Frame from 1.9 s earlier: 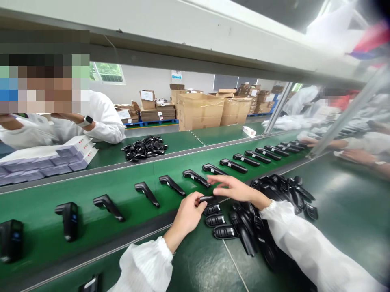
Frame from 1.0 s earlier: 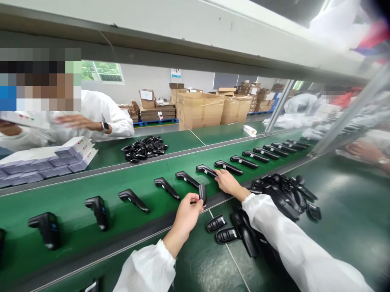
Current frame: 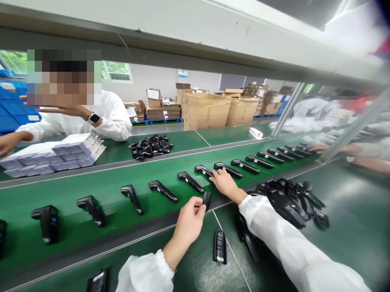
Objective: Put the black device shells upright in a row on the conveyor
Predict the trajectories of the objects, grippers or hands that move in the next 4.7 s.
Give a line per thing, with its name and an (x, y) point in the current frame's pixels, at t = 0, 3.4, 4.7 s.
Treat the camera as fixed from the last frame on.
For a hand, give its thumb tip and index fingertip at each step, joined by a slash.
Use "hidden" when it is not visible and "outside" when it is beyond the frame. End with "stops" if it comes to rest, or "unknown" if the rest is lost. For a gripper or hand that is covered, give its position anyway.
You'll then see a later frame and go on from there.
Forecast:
right hand: (212, 178)/(211, 172) (208, 186)/(206, 180) (200, 182)/(200, 177)

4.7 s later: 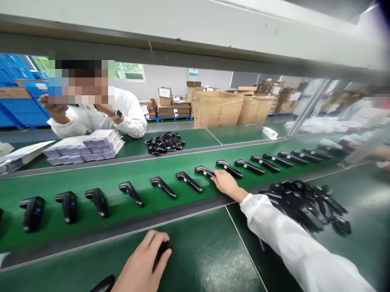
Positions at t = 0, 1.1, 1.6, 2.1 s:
black plastic shell cover: hidden hidden (189, 220) (203, 180)
right hand: (213, 177)/(213, 173) (206, 180)/(206, 173) (189, 226)/(185, 217) (201, 182)/(203, 178)

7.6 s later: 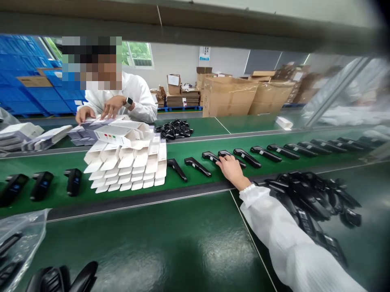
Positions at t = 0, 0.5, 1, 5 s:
black plastic shell cover: hidden (199, 206) (218, 165) hidden
right hand: (219, 161)/(219, 157) (202, 207)/(193, 201) (219, 168)/(217, 160) outside

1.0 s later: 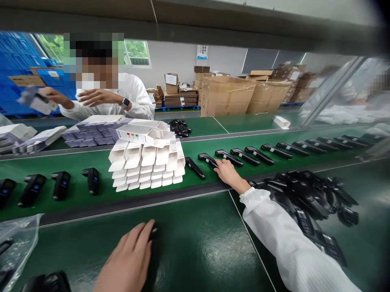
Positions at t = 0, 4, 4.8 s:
bunch of black shell covers: hidden outside (107, 233)
right hand: (216, 169)/(215, 161) outside (111, 184)/(114, 175)

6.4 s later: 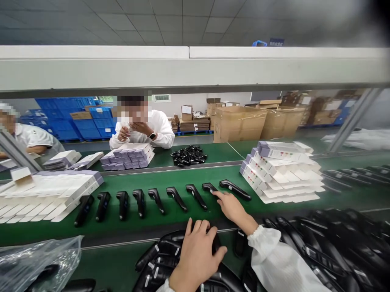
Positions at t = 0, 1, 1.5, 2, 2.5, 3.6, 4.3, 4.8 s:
right hand: (220, 199)/(214, 192) (188, 201)/(194, 190) unknown

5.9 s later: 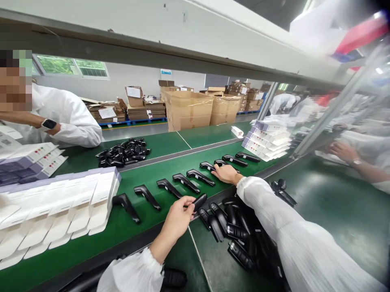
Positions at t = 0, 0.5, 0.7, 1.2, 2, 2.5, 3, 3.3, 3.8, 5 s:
black plastic shell cover: (199, 203) (198, 204) (193, 206) (216, 181) hidden hidden hidden hidden hidden hidden
black plastic shell cover: hidden hidden hidden hidden hidden hidden (176, 221) (185, 198) hidden hidden
left hand: (193, 205)/(197, 203) (196, 204)/(201, 202) (190, 200)/(194, 198) (175, 247)/(189, 241) (192, 229)/(198, 220) (190, 263)/(191, 254) (181, 227)/(180, 219) (191, 203)/(185, 198) (151, 256)/(163, 258) outside/(133, 286)
right hand: (212, 173)/(216, 168) (205, 199)/(198, 192) (197, 208)/(191, 203) (214, 183)/(210, 178) (208, 185)/(204, 183) (210, 184)/(207, 179) (211, 181)/(211, 177) (193, 190)/(193, 184) unknown

